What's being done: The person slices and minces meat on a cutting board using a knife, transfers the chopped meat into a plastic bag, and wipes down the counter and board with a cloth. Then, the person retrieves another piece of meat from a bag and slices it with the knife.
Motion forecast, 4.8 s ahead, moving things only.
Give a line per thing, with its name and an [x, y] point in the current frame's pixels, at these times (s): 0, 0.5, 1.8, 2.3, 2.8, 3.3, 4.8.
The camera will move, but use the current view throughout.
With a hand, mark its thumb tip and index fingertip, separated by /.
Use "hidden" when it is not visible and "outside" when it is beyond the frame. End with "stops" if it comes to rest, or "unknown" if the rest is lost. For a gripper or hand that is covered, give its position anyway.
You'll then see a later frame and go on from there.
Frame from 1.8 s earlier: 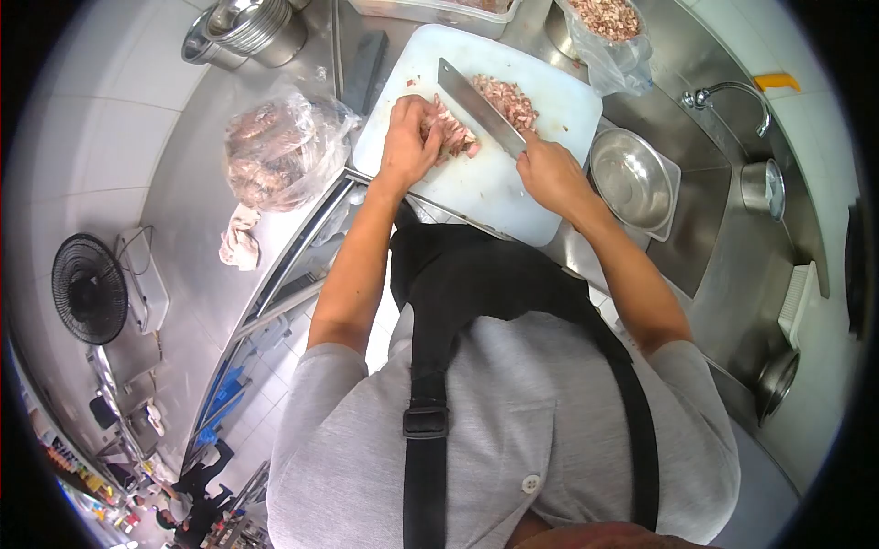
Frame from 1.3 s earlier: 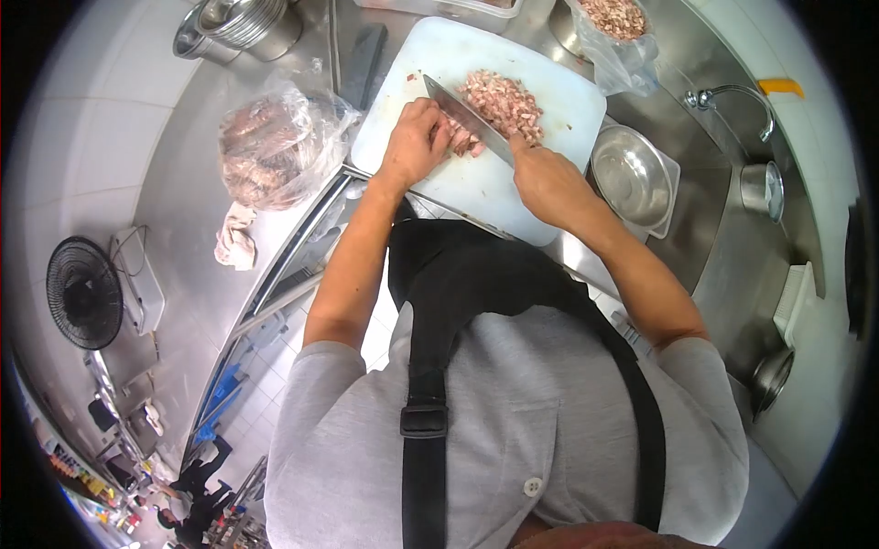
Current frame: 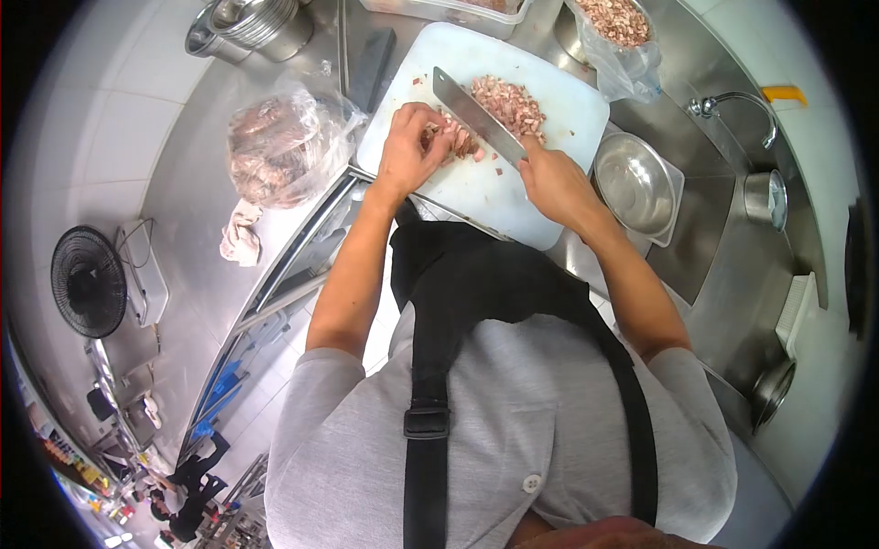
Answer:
cleaver with wooden handle: [488, 125] [463, 126] [459, 118] [479, 105] [460, 103] [470, 125] [449, 122]
left hand: [449, 139]/[441, 124] [453, 145]/[445, 136] [453, 160]/[428, 120] [457, 140]/[441, 118] [456, 148]/[447, 130] [448, 142]/[444, 132] [442, 162]/[429, 150]
right hand: [524, 162]/[527, 149] [505, 167]/[503, 158] [485, 156]/[492, 149] [504, 140]/[511, 129] [491, 142]/[497, 134] [505, 161]/[509, 154] [475, 154]/[482, 138]

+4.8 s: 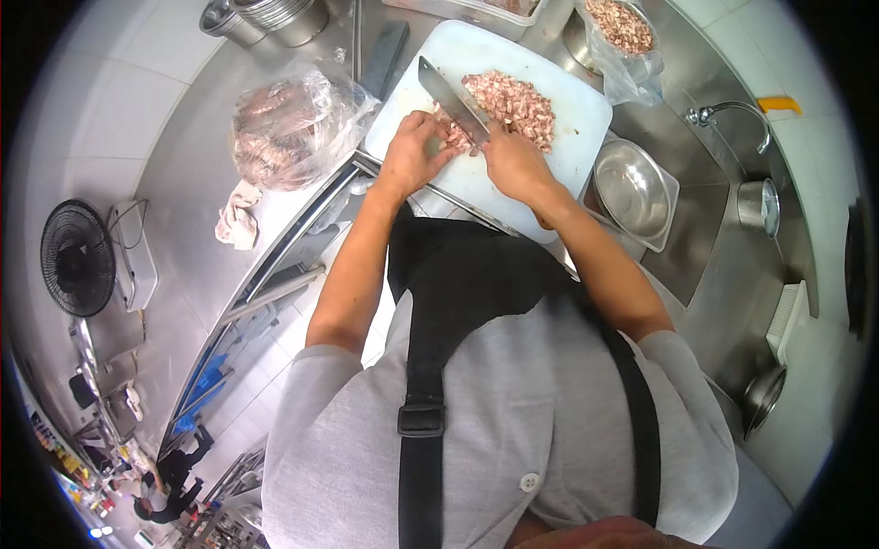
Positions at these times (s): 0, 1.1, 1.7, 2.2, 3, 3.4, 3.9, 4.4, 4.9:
cleaver with wooden handle: [461, 111] [448, 121] [453, 114] [443, 112] [455, 110] [458, 123] [516, 98] [598, 148] [582, 163]
left hand: [452, 150]/[441, 137] [436, 159]/[431, 135] [446, 163]/[440, 132] [410, 162]/[405, 147] [415, 161]/[410, 150] [419, 154]/[411, 135] [423, 78]/[450, 71] [467, 165]/[410, 107] [507, 188]/[484, 97]
right hand: [486, 143]/[492, 129] [479, 164]/[479, 147] [466, 153]/[480, 138] [458, 155]/[471, 136] [471, 146]/[486, 142] [470, 155]/[484, 147] [519, 111]/[513, 120] [597, 183]/[600, 172] [579, 197]/[580, 195]

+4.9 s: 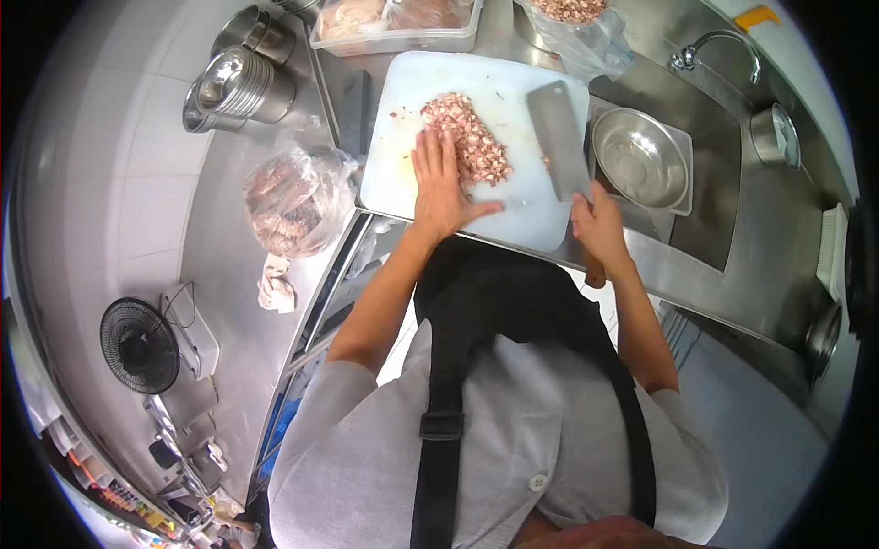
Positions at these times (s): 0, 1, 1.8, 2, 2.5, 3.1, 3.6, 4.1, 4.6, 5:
cleaver with wooden handle: [566, 159] [588, 116] [615, 159] [600, 175] [594, 182] [589, 180] [578, 143] [504, 99] [559, 222] [482, 194]
pile of chopped meat: [466, 137] [541, 28] outside [530, 2] [481, 52] [433, 109] [460, 112] [474, 125] [463, 181] [461, 170]
left hand: [498, 207]/[445, 130] [565, 25]/[557, 12] outside [521, 36]/[521, 48] [512, 64]/[504, 64] [539, 50]/[521, 45] [466, 87]/[465, 83] [428, 133]/[420, 111] [454, 171]/[452, 136] [468, 177]/[435, 132]
right hand: [571, 196]/[574, 192] [582, 138]/[593, 144] [622, 204]/[619, 208] [607, 217]/[605, 220] [601, 228]/[599, 227] [597, 226]/[593, 226] [581, 190]/[590, 169] [533, 149]/[527, 129] [549, 260]/[549, 257] [475, 228]/[480, 230]

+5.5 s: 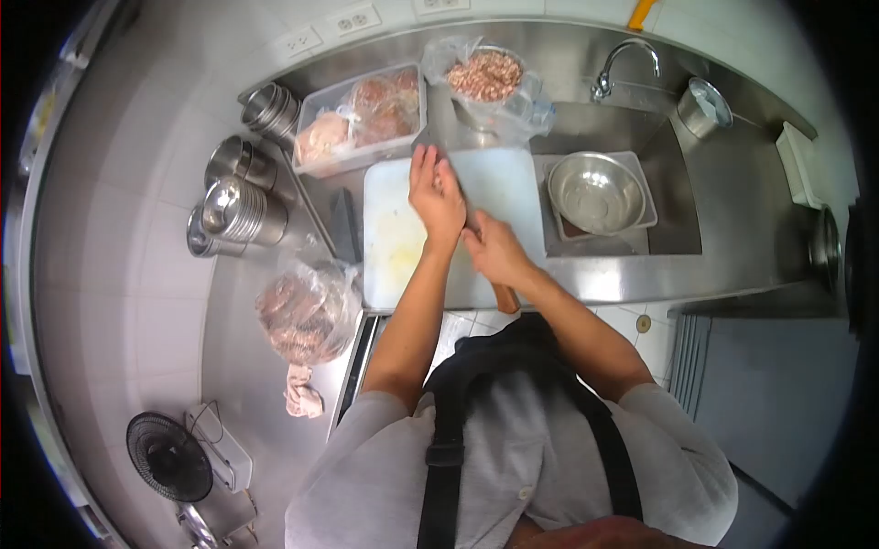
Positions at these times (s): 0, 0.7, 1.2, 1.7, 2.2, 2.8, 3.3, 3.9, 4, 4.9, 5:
cleaver with wooden handle: [468, 217] [605, 132] [613, 161] [609, 176] [510, 213] [571, 230] [656, 216] [649, 170] [646, 165] [645, 175] [645, 177]
pile of chopped meat: [445, 183] [487, 68] [484, 75] stops
left hand: [445, 163]/[436, 149] [496, 42]/[489, 44] [451, 33]/[445, 33] [435, 40]/[456, 50] [327, 160]/[358, 128] [408, 196]/[438, 185] [621, 116]/[609, 93] [640, 108]/[642, 111] [633, 105]/[636, 107] [638, 122]/[644, 127] [626, 113]/[631, 122]
right hand: [463, 234]/[471, 229] [615, 160]/[611, 162] [622, 190]/[620, 191] [620, 209]/[617, 210] [535, 248]/[528, 225] [584, 264]/[576, 254] [659, 243]/[656, 242] [646, 182]/[643, 175] [653, 191]/[646, 170] [653, 196]/[646, 179] [649, 196]/[645, 184]

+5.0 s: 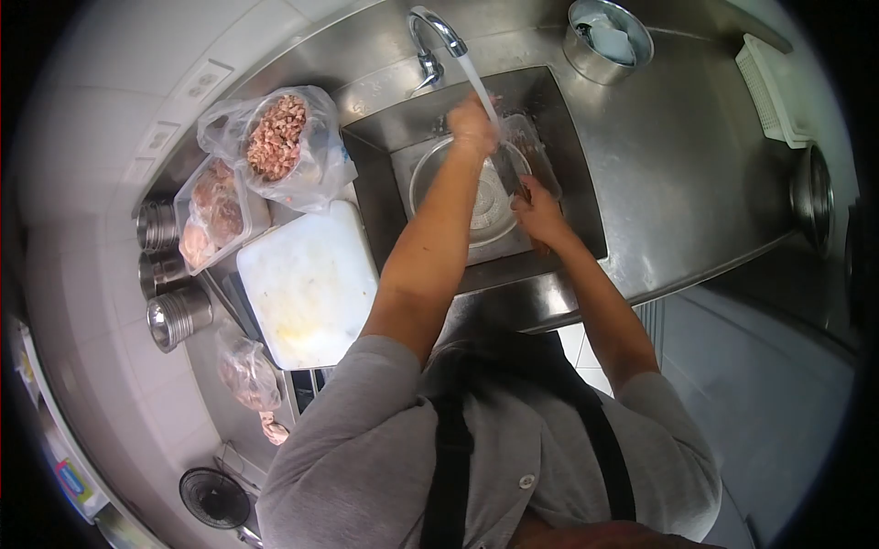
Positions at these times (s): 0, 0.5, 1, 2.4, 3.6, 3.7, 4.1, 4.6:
cleaver with wooden handle: [512, 173] [521, 174] [443, 258] [226, 345] [212, 364] [217, 357] [242, 385] [229, 392]
pale pink cloth: [273, 428] [273, 428] [273, 428] [288, 477] [267, 441] [278, 466] [222, 411] [246, 422]
chrome faucet lever: [427, 80] [430, 77] [374, 140] hidden hidden hidden hidden hidden
left hand: [473, 91]/[485, 98] [458, 83]/[425, 65] [278, 305]/[276, 298] [275, 466]/[279, 477] [270, 441]/[259, 446] [273, 458]/[273, 469] [212, 397]/[212, 399] [255, 429]/[252, 428]
right hand: [517, 200]/[515, 179] [533, 211]/[533, 187] [488, 303]/[476, 269] [266, 360]/[265, 353] [244, 389]/[235, 369] [249, 383]/[241, 364] [273, 413]/[268, 397] [254, 412]/[250, 395]

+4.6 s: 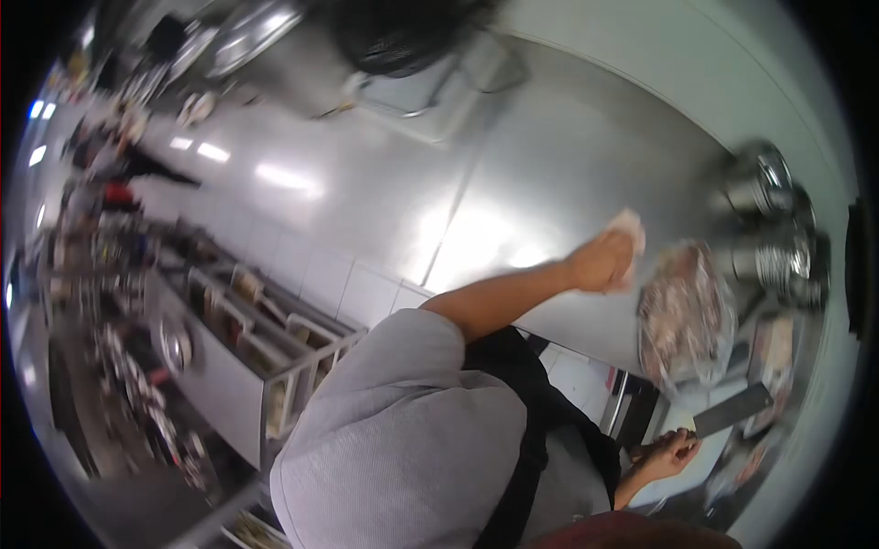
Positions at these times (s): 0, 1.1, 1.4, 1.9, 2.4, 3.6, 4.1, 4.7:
cleaver with wooden handle: [720, 416] [660, 263] [610, 239] [560, 244] [589, 256] [670, 398] [691, 347] [699, 374]
pale pink cloth: [625, 243] [434, 189] [282, 175] [264, 118] [437, 187] [581, 279] stops
black electric fan: [405, 30] [405, 30] [405, 30] [405, 30] [405, 30] [405, 30] outside outside
left hand: [624, 283]/[622, 269] [442, 219]/[452, 194] [295, 186]/[288, 166] [278, 117]/[266, 108] [440, 221]/[444, 204] [560, 196]/[534, 166] [419, 116]/[414, 110] [423, 143]/[399, 125]
right hand: [686, 428]/[698, 430] [619, 313]/[645, 298] [568, 280]/[598, 269] [499, 288]/[524, 277] [553, 302]/[577, 285] [622, 438]/[648, 426] [654, 397]/[675, 382] [658, 417]/[681, 405]

